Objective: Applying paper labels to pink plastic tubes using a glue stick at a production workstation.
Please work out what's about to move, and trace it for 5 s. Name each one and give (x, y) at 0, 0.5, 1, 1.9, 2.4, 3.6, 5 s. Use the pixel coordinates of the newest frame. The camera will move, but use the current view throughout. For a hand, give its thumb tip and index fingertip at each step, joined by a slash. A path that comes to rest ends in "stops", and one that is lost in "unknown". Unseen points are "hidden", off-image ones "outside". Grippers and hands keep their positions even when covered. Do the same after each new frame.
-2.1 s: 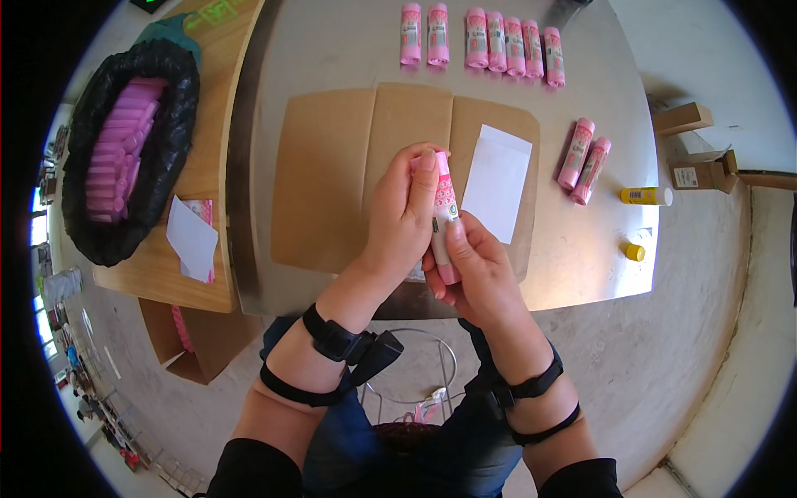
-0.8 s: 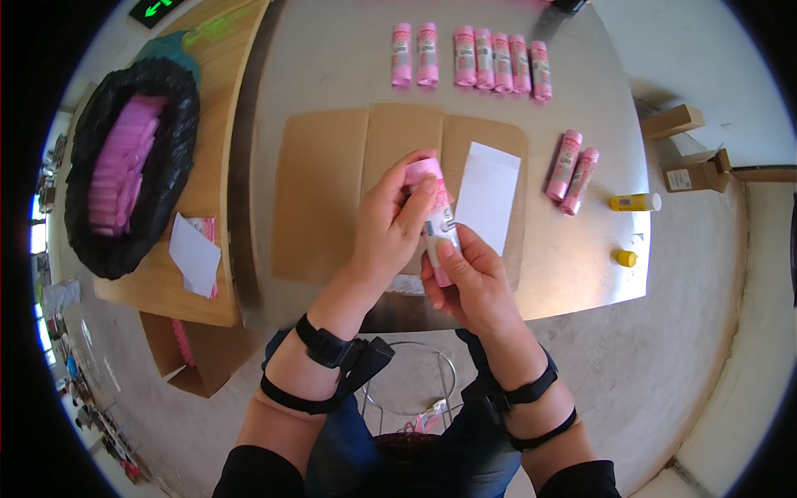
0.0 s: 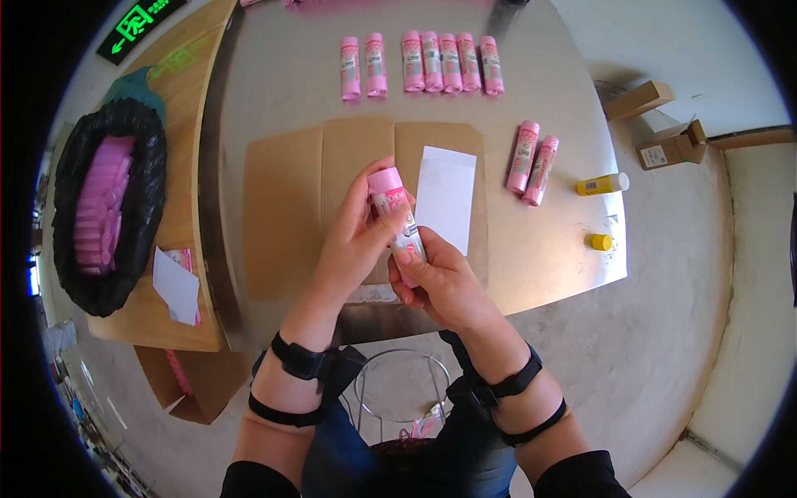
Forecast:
pink roll with printed label: (398, 224) (395, 235) (591, 185) (561, 187) (560, 195) stops
pink plastic roll: hidden hidden hidden (120, 230) (165, 235) (397, 213) (430, 236)
left hand: (396, 195)/(395, 164) (374, 185)/(386, 171) (271, 162)/(278, 141) (113, 252)/(109, 245) (122, 252)/(124, 236) (393, 208)/(396, 185) (416, 232)/(415, 219)
right hand: (401, 247)/(392, 249) (398, 256)/(392, 258) (566, 201)/(574, 199) (561, 194)/(567, 190) (511, 208)/(498, 217) (432, 233)/(441, 223) (469, 243)/(473, 233)

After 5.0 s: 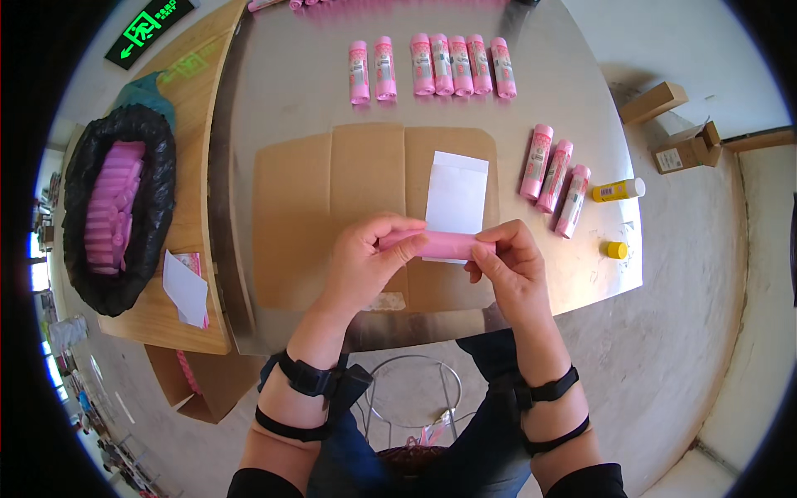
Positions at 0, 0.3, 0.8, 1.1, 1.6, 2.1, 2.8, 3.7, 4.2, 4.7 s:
pink plastic roll: (437, 245) (448, 252) (451, 221) (450, 220) (453, 219) stops
left hand: (423, 242)/(423, 227) (427, 254)/(429, 237) (432, 228)/(432, 208) (432, 229)/(432, 207) (429, 263)/(456, 221) (432, 248)/(454, 218) (442, 229)/(444, 209) (438, 211)/(435, 190) (431, 214)/(442, 210) (447, 229)/(454, 210)
right hand: (477, 253)/(481, 242) (485, 260)/(490, 248) (487, 234)/(490, 217) (486, 232)/(489, 216) (487, 231)/(491, 217) (485, 231)/(487, 218) (487, 234)/(488, 219) (479, 223)/(489, 220) (480, 218)/(491, 219) (481, 214)/(491, 215)

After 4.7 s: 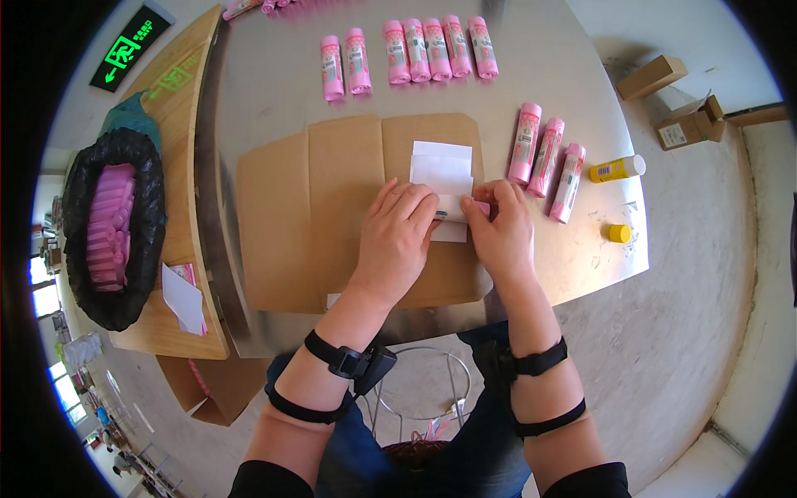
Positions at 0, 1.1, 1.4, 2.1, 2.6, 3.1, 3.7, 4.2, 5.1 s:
pink plastic roll: (442, 208) (444, 202) (408, 223) (395, 231) (414, 237) (415, 238) (413, 241) (412, 246) (426, 257)
white-backed paper label: (445, 193) (436, 200) (410, 209) (401, 225) (419, 234) (418, 234) (417, 240) (415, 245) (429, 258)
left hand: (433, 221)/(437, 201) (423, 214)/(431, 214) (385, 207)/(398, 206) (378, 224)/(383, 215) (396, 233)/(403, 227) (392, 235)/(404, 226) (389, 232)/(404, 220) (386, 242)/(399, 228) (403, 268)/(410, 255)
right hand: (468, 202)/(480, 203) (462, 214)/(459, 190) (436, 234)/(423, 209) (422, 226)/(433, 200) (444, 229)/(444, 224) (445, 224)/(446, 215) (446, 230)/(439, 224) (446, 234)/(439, 226) (463, 247)/(456, 235)

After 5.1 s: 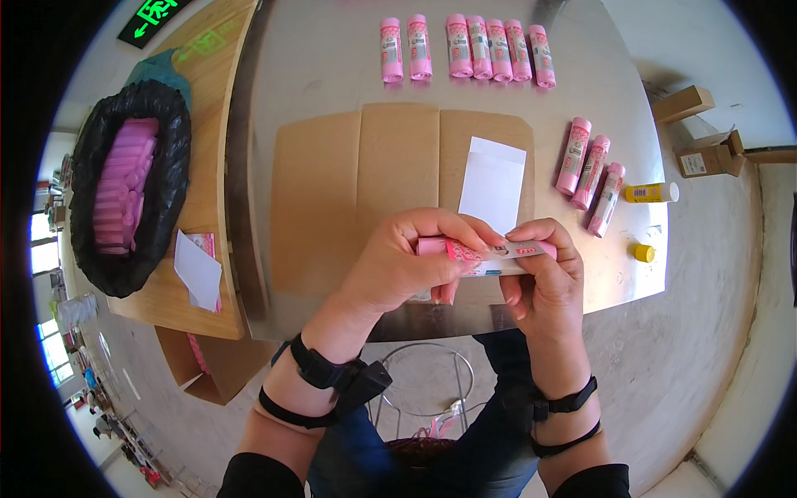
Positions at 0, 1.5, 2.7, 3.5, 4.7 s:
pink plastic roll: (487, 254) (468, 237) (455, 241) (424, 258) (441, 267)
white-backed paper label: (491, 255) (472, 239) (455, 241) (424, 260) (440, 276)
left hand: (464, 262)/(475, 251) (450, 235)/(450, 220) (416, 195)/(445, 216) (425, 171)/(432, 218) (437, 188)/(457, 216)
right hand: (521, 249)/(518, 236) (491, 255)/(489, 232) (471, 262)/(482, 247) (449, 232)/(421, 260) (450, 226)/(426, 267)

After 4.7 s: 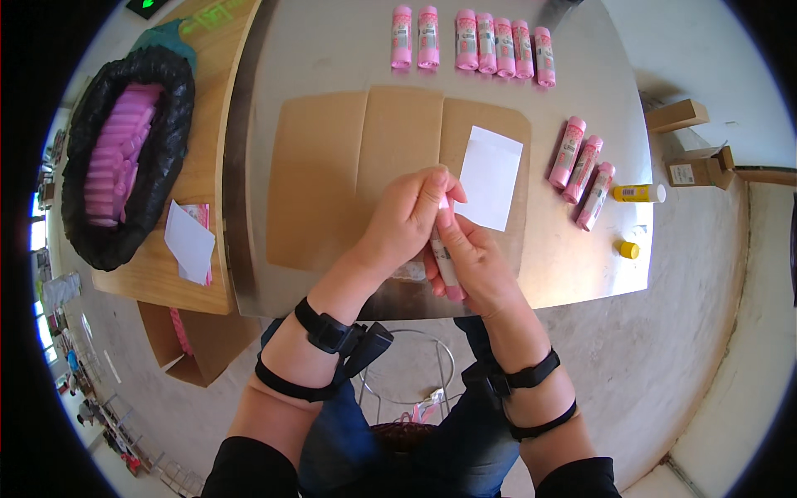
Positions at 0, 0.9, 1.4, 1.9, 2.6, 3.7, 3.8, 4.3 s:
pink plastic roll: (443, 243) (432, 207) (436, 209) (614, 199) (596, 194) stops
pink plastic roll: hidden hidden hidden hidden (127, 184) (446, 238) (460, 242) (483, 247)
white-backed paper label: (442, 251) (434, 213) (437, 212) (614, 196) (596, 194) stops
left hand: (443, 170)/(457, 199) (436, 165)/(430, 146) (426, 165)/(429, 153) (351, 125)/(374, 117) (126, 194)/(120, 182) (438, 212)/(429, 190) (456, 222)/(447, 199) (485, 247)/(481, 224)
right hand: (451, 207)/(424, 247) (462, 214)/(436, 216) (438, 232)/(425, 225) (605, 213)/(617, 209) (601, 200)/(611, 197) (499, 217)/(490, 217) (503, 219)/(495, 214) (505, 232)/(511, 216)

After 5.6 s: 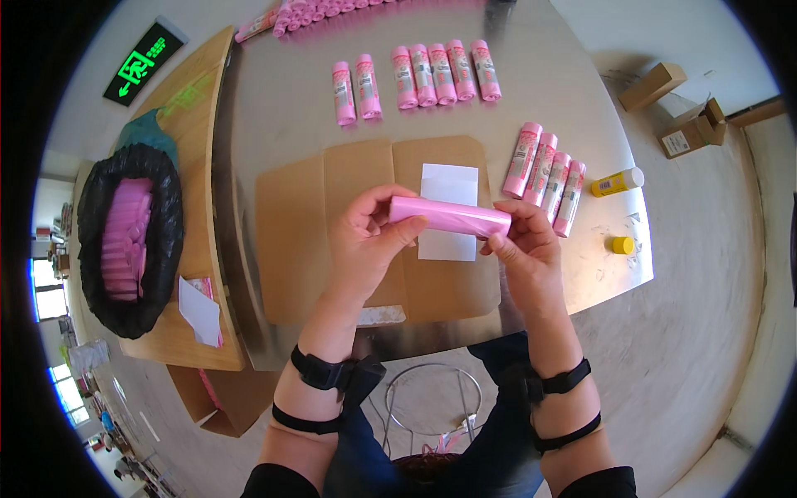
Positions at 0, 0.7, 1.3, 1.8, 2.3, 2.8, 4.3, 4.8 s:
left hand: (428, 224)/(416, 197) (415, 220)/(405, 201) (411, 218)/(405, 199) unknown
right hand: (494, 235)/(499, 211) (490, 235)/(502, 232) (483, 235)/(500, 235) (482, 237)/(491, 230) (494, 234)/(507, 205) (485, 230)/(490, 219) (483, 228)/(488, 219) (472, 226)/(485, 218)

